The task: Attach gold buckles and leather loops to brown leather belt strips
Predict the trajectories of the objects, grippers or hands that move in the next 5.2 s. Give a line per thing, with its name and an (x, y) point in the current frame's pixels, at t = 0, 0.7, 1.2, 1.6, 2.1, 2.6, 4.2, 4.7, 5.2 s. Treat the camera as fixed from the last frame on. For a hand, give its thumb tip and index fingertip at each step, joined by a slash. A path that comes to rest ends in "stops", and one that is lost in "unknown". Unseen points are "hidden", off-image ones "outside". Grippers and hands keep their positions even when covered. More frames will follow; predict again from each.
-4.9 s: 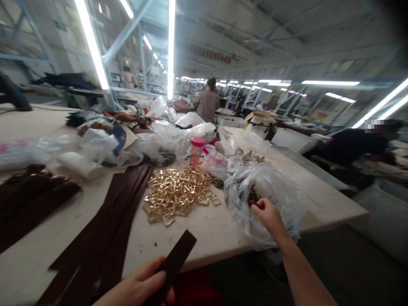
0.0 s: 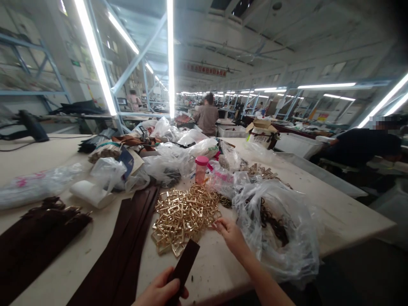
brown leather belt strip: hidden (181, 274) (178, 280) (178, 281) (178, 285) (178, 284) (184, 279) (189, 280) (196, 281)
gold buckle: (214, 224) (192, 251) (181, 273) (180, 284) (180, 284) (180, 285) (178, 272) hidden hidden
small brown leather loop: hidden hidden hidden hidden hidden hidden hidden (266, 215) (246, 230)
right hand: (217, 223)/(215, 226) (195, 254)/(193, 244) (187, 266)/(183, 259) (186, 272)/(183, 269) (186, 282)/(183, 271) (185, 281)/(182, 272) (189, 286)/(183, 282) (271, 217)/(266, 216) (247, 236)/(246, 235)

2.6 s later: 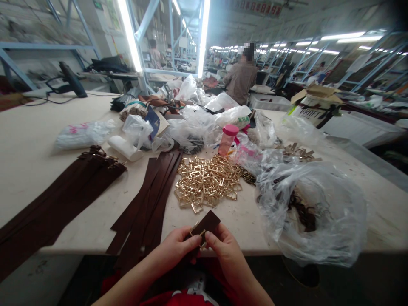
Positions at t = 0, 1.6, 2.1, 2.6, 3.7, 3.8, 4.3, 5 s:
brown leather belt strip: (198, 234) (202, 231) (208, 233) (214, 236) (201, 230) (200, 230) (195, 231) (191, 245)
gold buckle: (199, 235) (197, 224) hidden hidden (193, 233) (193, 233) (193, 224) (201, 241)
small brown leather loop: hidden hidden (297, 198) (272, 207) (209, 225) (207, 226) (196, 227) hidden
left hand: (205, 236)/(202, 244) (206, 232)/(200, 222) unknown
right hand: (205, 234)/(201, 225) (207, 238)/(201, 233) (303, 201)/(297, 198) (274, 212)/(271, 211) (216, 220)/(206, 213) (211, 222)/(205, 215) (203, 228)/(202, 217) (202, 244)/(194, 241)

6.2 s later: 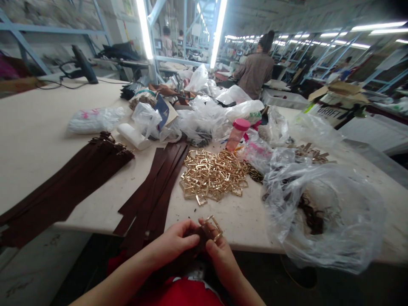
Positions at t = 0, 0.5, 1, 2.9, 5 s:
brown leather belt strip: (193, 247) (185, 259) (189, 260) hidden hidden
brown leather belt strip: hidden hidden hidden (148, 192) (204, 216)
gold buckle: (214, 228) (223, 228) (218, 239) hidden hidden
left hand: (204, 240)/(201, 237) (200, 233)/(202, 245) (205, 247)/(209, 244) (162, 163)/(157, 160) (204, 225)/(205, 225)
right hand: (207, 239)/(201, 223) (210, 228)/(209, 225) (205, 240)/(202, 240) (193, 228)/(191, 223) (224, 211)/(217, 206)

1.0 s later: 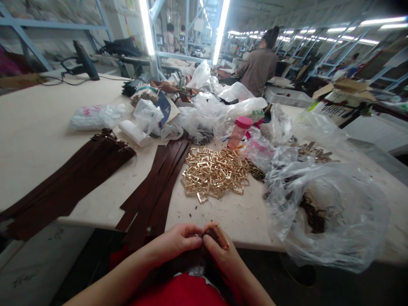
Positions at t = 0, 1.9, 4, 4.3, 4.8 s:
brown leather belt strip: hidden (149, 188) (205, 213) (201, 226) (199, 236)
small brown leather loop: hidden hidden (223, 205) (225, 211) (222, 214)
left hand: (206, 242)/(210, 240) (163, 159)/(158, 157) (205, 222)/(206, 221) (205, 229)/(205, 232) (206, 237)/(207, 239)
right hand: (205, 236)/(203, 235) (194, 224)/(192, 219) (225, 207)/(218, 203) (230, 206)/(224, 209) (224, 211)/(220, 209)

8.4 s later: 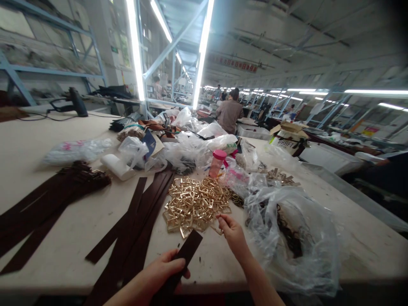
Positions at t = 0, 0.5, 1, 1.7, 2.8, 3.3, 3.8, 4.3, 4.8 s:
brown leather belt strip: (181, 259) (163, 256) (168, 258) (177, 262) (181, 273) (184, 268) (183, 265) (181, 270) (181, 272)
gold buckle: (217, 224) (180, 256) (189, 250) (204, 239) (191, 260) (181, 268) stops
left hand: (189, 258)/(187, 259) (179, 246)/(178, 246) (183, 256)/(183, 252) (187, 255)/(187, 259) (185, 275)/(184, 288) (188, 275)/(189, 283) (190, 267)/(186, 276) (186, 268)/(185, 285) (186, 269)/(183, 277)
right hand: (218, 218)/(215, 218) (184, 256)/(178, 254) (187, 254)/(193, 243) (207, 240)/(207, 237) (193, 256)/(190, 253) (191, 259)/(188, 256) (194, 255)/(188, 259) (188, 269)/(188, 256) (186, 275)/(186, 259)

